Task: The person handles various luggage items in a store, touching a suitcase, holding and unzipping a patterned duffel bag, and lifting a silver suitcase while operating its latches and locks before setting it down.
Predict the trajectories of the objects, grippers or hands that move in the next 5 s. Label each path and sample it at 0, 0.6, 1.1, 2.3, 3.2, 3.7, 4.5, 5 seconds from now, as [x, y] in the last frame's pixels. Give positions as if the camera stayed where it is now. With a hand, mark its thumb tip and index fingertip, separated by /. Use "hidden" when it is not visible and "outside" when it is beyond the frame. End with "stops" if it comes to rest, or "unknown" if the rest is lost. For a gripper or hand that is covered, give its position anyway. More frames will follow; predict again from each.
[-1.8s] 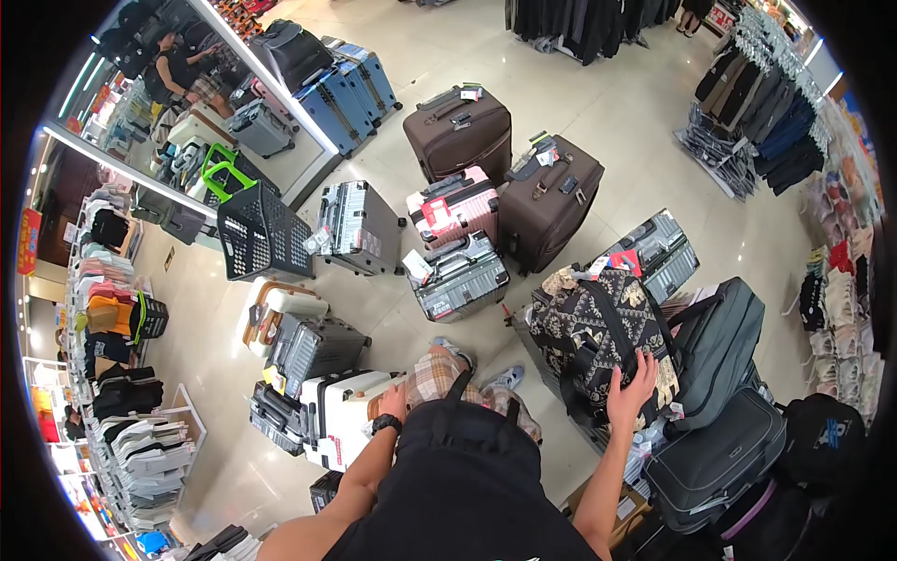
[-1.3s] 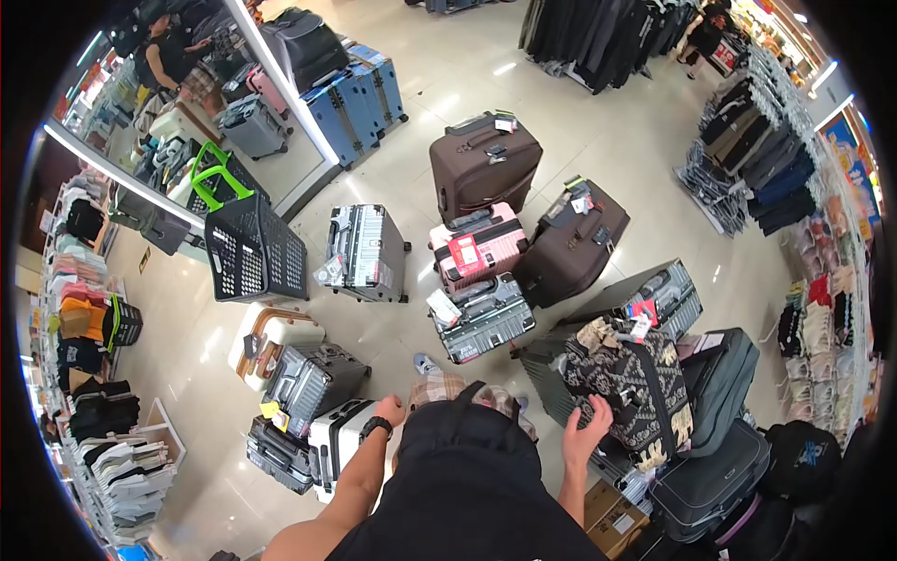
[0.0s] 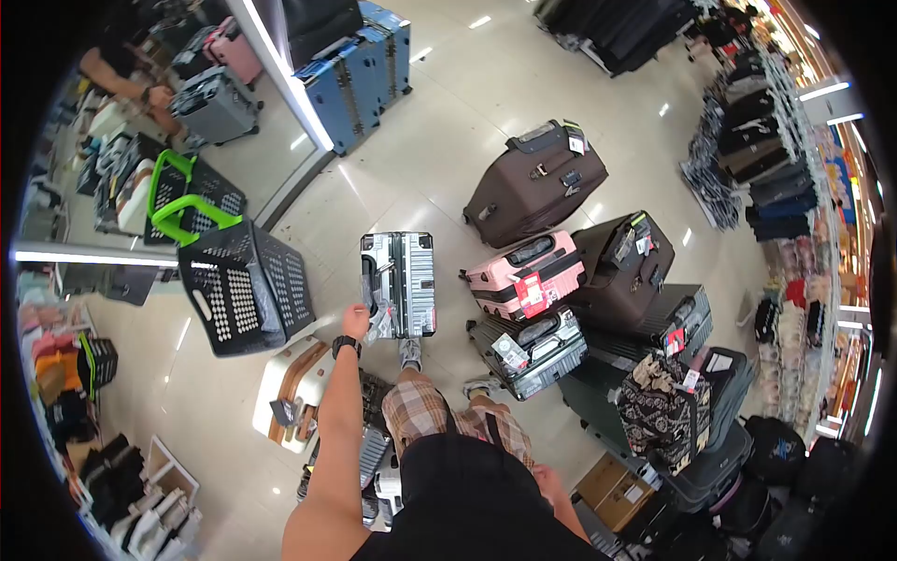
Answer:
silver hard-shell suitcase: [398, 285] [398, 289] [407, 284] [525, 366] [512, 392] [537, 458] [504, 531] [497, 522]
left hand: [367, 309]/[363, 305] [384, 289]/[372, 283] [408, 284]/[401, 284] [337, 344]/[341, 329] [480, 346]/[481, 352] [583, 389]/[578, 399] [602, 513]/[597, 518] [609, 517]/[601, 523]
right hand: [532, 472]/[531, 468] [487, 489]/[486, 484] [483, 467]/[483, 465] [579, 461]/[566, 470] outside outside outside outside

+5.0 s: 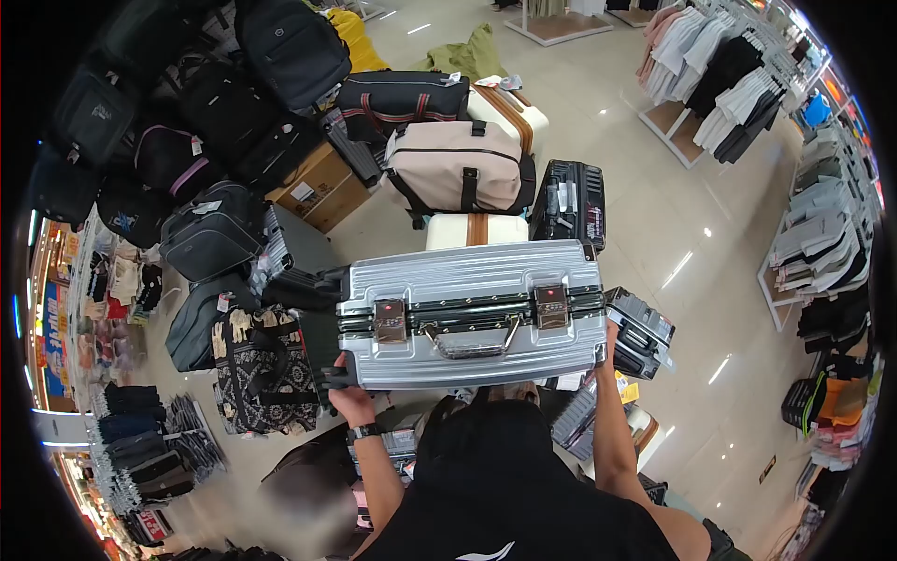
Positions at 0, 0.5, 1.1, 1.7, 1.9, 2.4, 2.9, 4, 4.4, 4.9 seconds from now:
silver hard-shell suitcase: [469, 316] [463, 318] [462, 320] [458, 330] [461, 331] [465, 329] [470, 323] stops
left hand: [329, 372]/[339, 357] [401, 318]/[364, 306] [401, 311]/[369, 317] [382, 333]/[368, 330] [382, 338]/[370, 331] [387, 329]/[372, 329] [385, 327]/[373, 326] [391, 321]/[375, 325] stops
right hand: [597, 311]/[590, 328] [566, 304]/[589, 295] [536, 300]/[568, 296] [533, 309]/[567, 300] stops

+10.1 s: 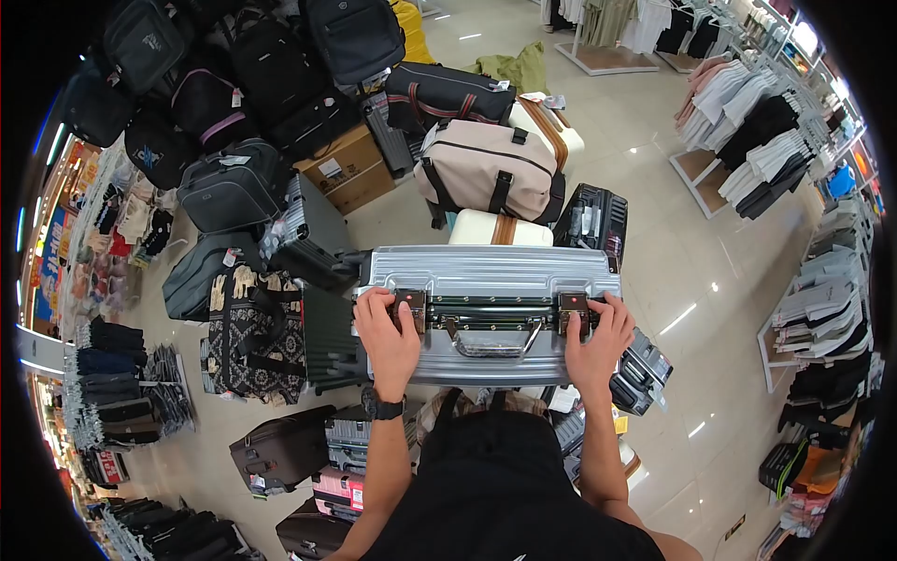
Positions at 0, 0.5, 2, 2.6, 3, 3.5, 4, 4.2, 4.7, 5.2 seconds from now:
silver hard-shell suitcase: [492, 314] [492, 316] [486, 318] [485, 313] [487, 312] [456, 346] [429, 472] [421, 496] outside outside
left hand: [407, 305]/[392, 302] [409, 311]/[393, 302] [410, 315]/[392, 303] [407, 316]/[387, 304] [374, 303]/[349, 309] [333, 379]/[336, 390] [381, 507]/[397, 496] [412, 526]/[419, 513] outside [439, 554]/[450, 545]
right hand: [575, 318]/[593, 304] [576, 319]/[595, 304] [576, 321]/[593, 307] [609, 350]/[615, 326] [607, 349]/[617, 332] [613, 304]/[607, 292] [491, 456]/[494, 446] [427, 538]/[421, 535] outside outside

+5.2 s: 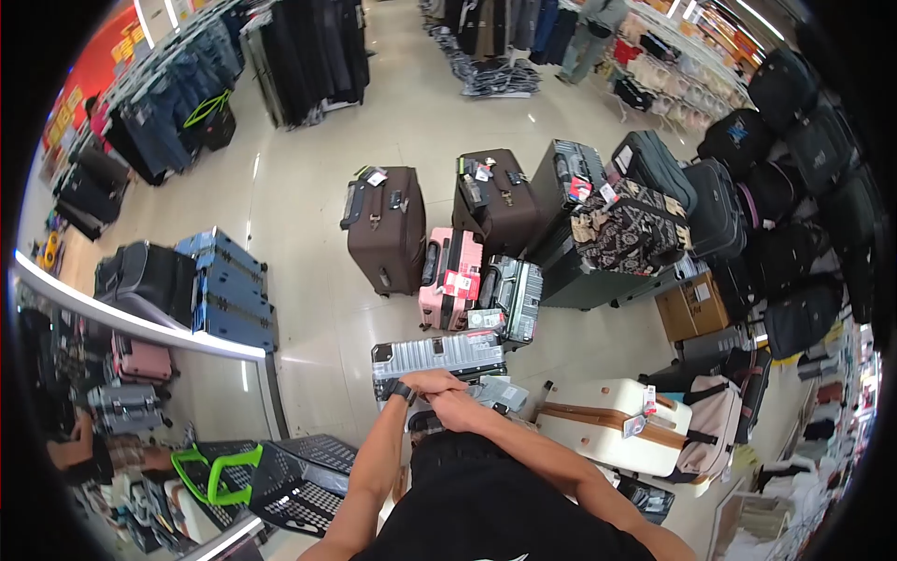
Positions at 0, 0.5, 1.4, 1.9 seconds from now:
silver hard-shell suitcase: [439, 373] [405, 380] [382, 393] [390, 394]
left hand: [465, 386]/[461, 395] [413, 399]/[401, 395] [393, 405]/[383, 396] [403, 422]/[398, 421]
right hand: [439, 408]/[429, 399] [496, 402]/[491, 389] [533, 458]/[540, 460] [547, 458]/[551, 459]

